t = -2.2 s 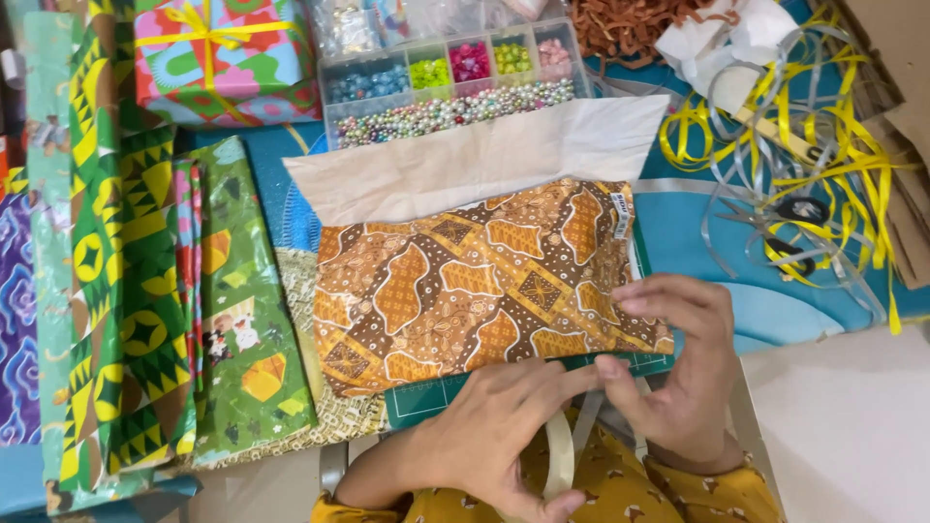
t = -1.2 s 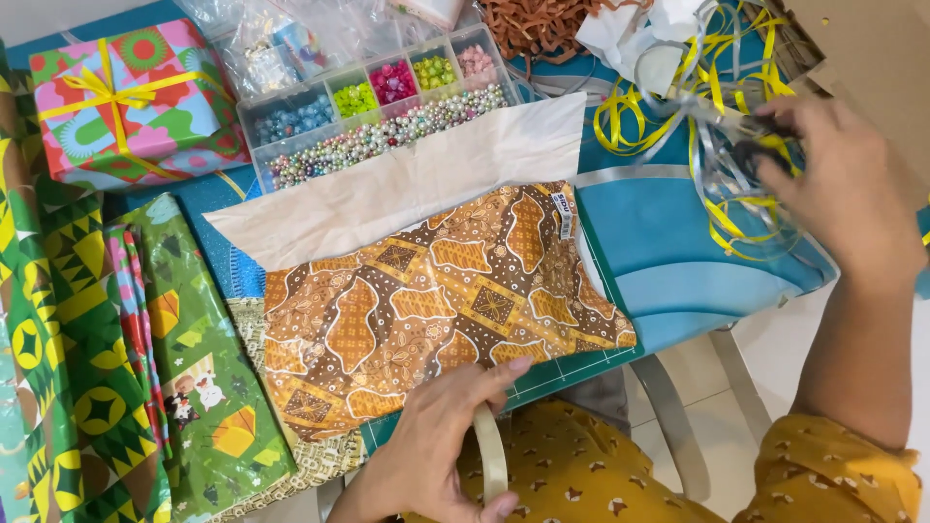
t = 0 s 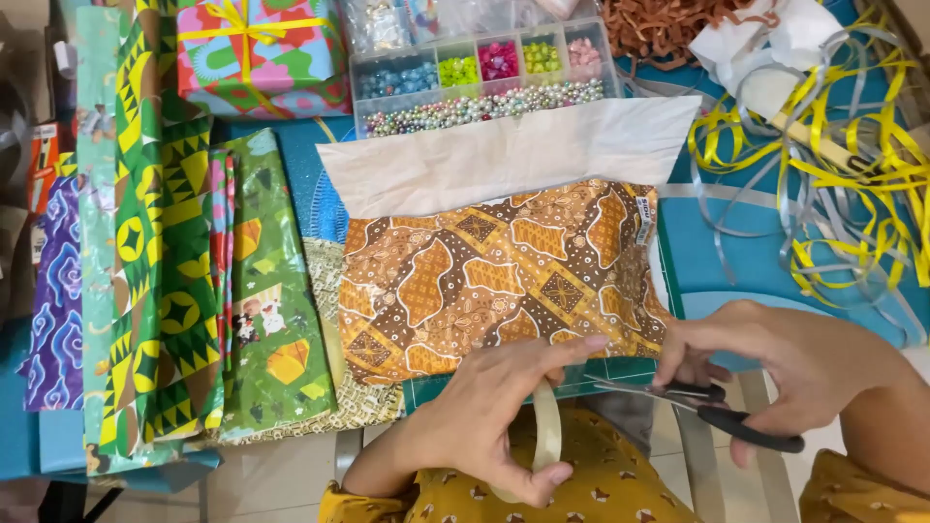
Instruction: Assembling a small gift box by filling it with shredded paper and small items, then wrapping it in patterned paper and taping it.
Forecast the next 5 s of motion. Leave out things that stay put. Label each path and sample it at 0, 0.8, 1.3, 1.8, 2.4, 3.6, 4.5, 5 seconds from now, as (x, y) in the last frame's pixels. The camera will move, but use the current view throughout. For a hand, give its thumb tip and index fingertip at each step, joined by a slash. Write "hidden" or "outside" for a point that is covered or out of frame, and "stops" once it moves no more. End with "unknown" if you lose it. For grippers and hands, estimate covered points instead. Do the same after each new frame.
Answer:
black-handled scissors: (695, 401) (674, 412) (781, 206) (763, 192) stops
roll of clear tape: (546, 431) (546, 430) (543, 431) (578, 422) (834, 169) stops
left hand: (561, 466)/(595, 339) (559, 465)/(594, 339) (578, 484)/(572, 339) outside/(481, 374) (479, 430)/(403, 340) (497, 384)/(506, 223) (530, 377)/(517, 225) (525, 375)/(515, 240)
right hand: (727, 463)/(664, 386) (684, 419)/(647, 405) (773, 217)/(809, 192) (642, 471)/(616, 459) (773, 190)/(801, 143) (547, 381)/(523, 230) (529, 139)/(525, 87) (523, 221)/(524, 209)

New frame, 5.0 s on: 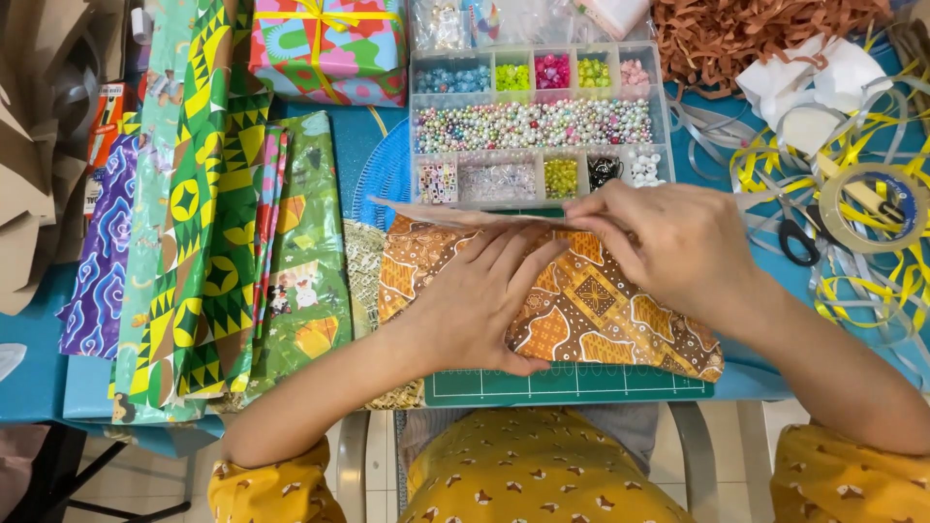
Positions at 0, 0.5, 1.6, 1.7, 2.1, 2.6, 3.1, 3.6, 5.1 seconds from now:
left hand: (554, 374)/(562, 241) (556, 374)/(543, 276) (555, 356)/(545, 288) (556, 356)/(550, 294) (559, 353)/(573, 306) (556, 354)/(551, 292) (557, 355)/(546, 287) (561, 353)/(561, 289) (556, 365)/(541, 298)
right hand: (576, 222)/(578, 211) (574, 269)/(571, 258) (607, 337)/(589, 316) (611, 338)/(589, 319) (575, 330)/(572, 299) (629, 333)/(619, 333) (581, 293)/(584, 281) (600, 297)/(598, 287) (591, 344)/(621, 258)

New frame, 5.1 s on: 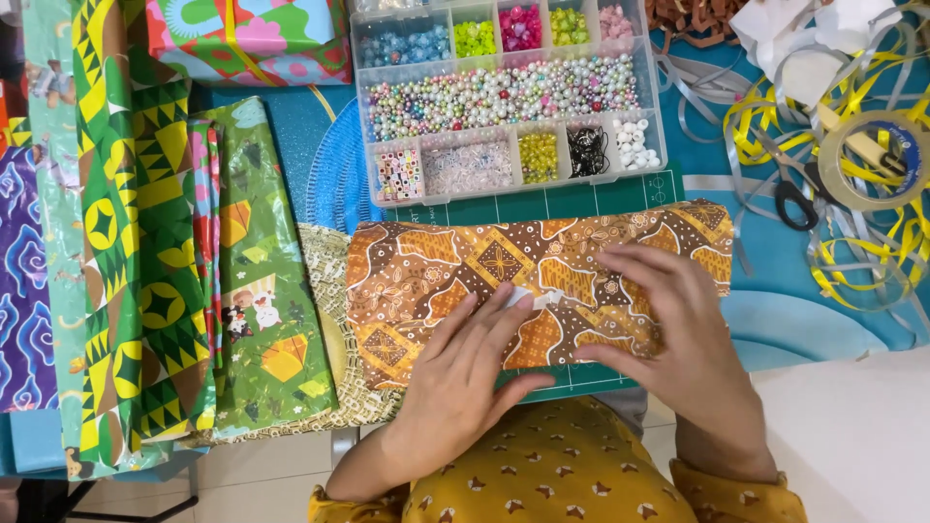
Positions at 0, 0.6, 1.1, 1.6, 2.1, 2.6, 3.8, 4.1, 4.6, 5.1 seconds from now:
gift in brown batik wrapping paper: (539, 292) (538, 290) (522, 290) (514, 297) (497, 303) (486, 304) stops
left hand: (545, 375)/(524, 308) (341, 319)/(363, 294) (370, 309)/(365, 310) (372, 308)/(349, 357) (369, 315)/(347, 357) (633, 407)/(632, 300) (599, 356)/(622, 313) stops
right hand: (582, 347)/(609, 251) (761, 262)/(682, 249) (680, 267)/(663, 257) (656, 271)/(666, 287) (627, 280)/(650, 297) (619, 278)/(645, 288) (640, 225)/(636, 214) (657, 228)/(654, 212) (661, 208)/(675, 205) (655, 231)/(641, 211)

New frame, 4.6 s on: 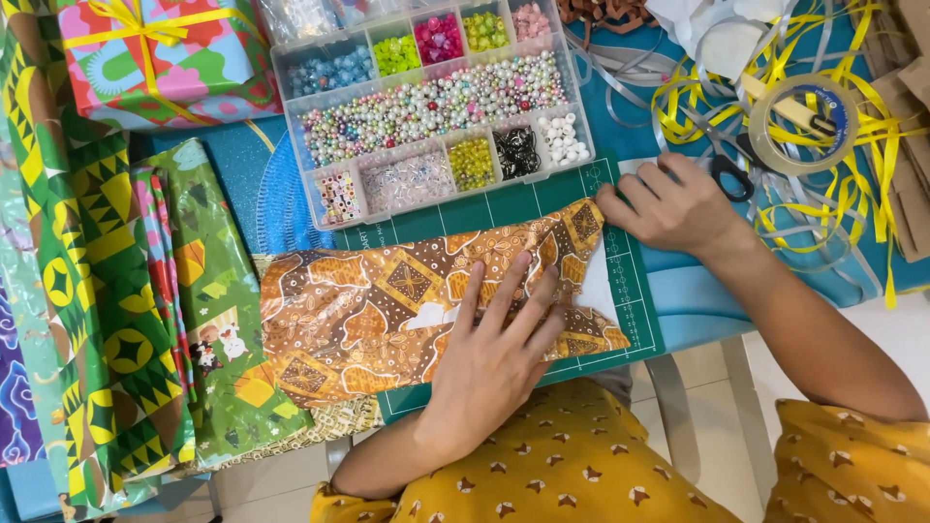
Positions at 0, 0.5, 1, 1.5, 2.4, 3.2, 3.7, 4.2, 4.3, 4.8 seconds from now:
gift in brown batik wrapping paper: (430, 309) (431, 308) (430, 308) (430, 309) (418, 312) (413, 317) (415, 312) (413, 310) (411, 310) (405, 301)
left hand: (550, 349)/(561, 306) (547, 349)/(559, 307) (549, 350)/(561, 305) (545, 353)/(570, 299) (551, 335)/(555, 295) (563, 337)/(551, 315) (574, 349)/(553, 309) (575, 344)/(553, 307) (576, 342)/(557, 295) (534, 364)/(537, 307)
right hand: (597, 195)/(611, 191) (591, 219)/(577, 201) (591, 201)/(585, 188) (617, 172)/(611, 164) (557, 381)/(559, 344) (612, 339)/(602, 331) (590, 303)/(589, 305) (569, 283)/(555, 277) (562, 288)/(554, 274) (555, 330)/(567, 321)

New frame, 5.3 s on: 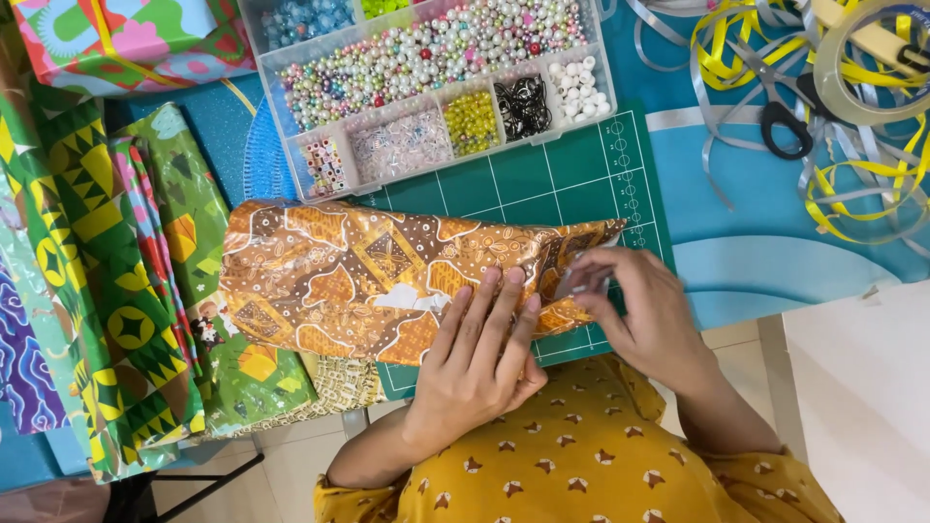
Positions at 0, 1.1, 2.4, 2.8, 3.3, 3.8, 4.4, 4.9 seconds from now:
gift in brown batik wrapping paper: (395, 283) (393, 285) (391, 287) (391, 286) (392, 287) (387, 284) (357, 279) (357, 279)
left hand: (529, 353)/(537, 295) (530, 334)/(537, 299) (533, 323)/(537, 273) (534, 317)/(543, 263) (546, 316)/(549, 272) (533, 338)/(528, 287) (488, 364)/(496, 334) (485, 360)/(491, 345)
right hand: (575, 288)/(590, 262) (531, 323)/(565, 255) (570, 249)/(577, 233) (560, 283)/(568, 286) (555, 306)/(557, 301) (557, 331)/(553, 317) (532, 332)/(534, 296) (540, 327)/(528, 307)

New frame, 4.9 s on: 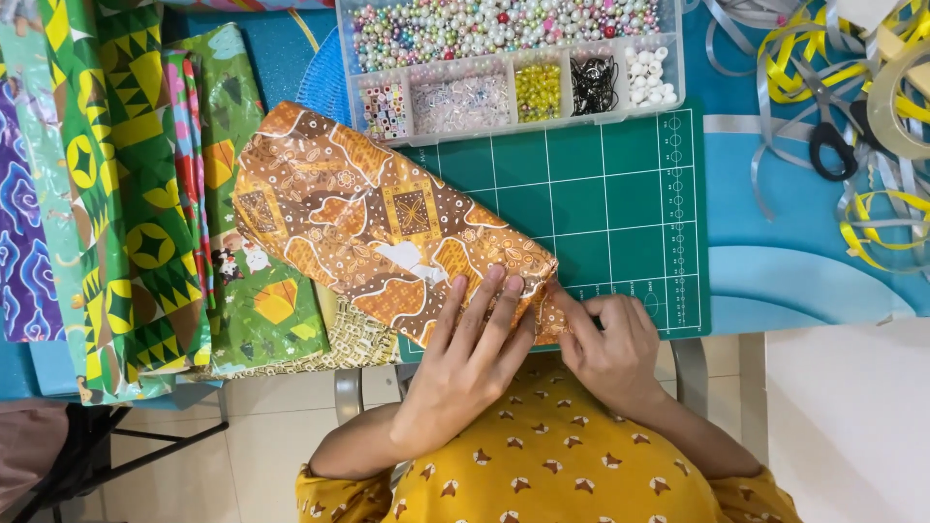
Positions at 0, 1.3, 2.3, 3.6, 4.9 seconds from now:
gift in brown batik wrapping paper: (395, 230) (380, 221) (381, 218) (392, 218) (390, 214)
left hand: (518, 325)/(524, 312) (505, 294)/(508, 262) (497, 288)/(506, 259) (490, 322)/(506, 307) (511, 342)/(503, 306)
right hand: (566, 307)/(558, 285) (507, 346)/(510, 319) (522, 348)/(529, 279) (563, 371)/(549, 349) (531, 342)/(529, 338)

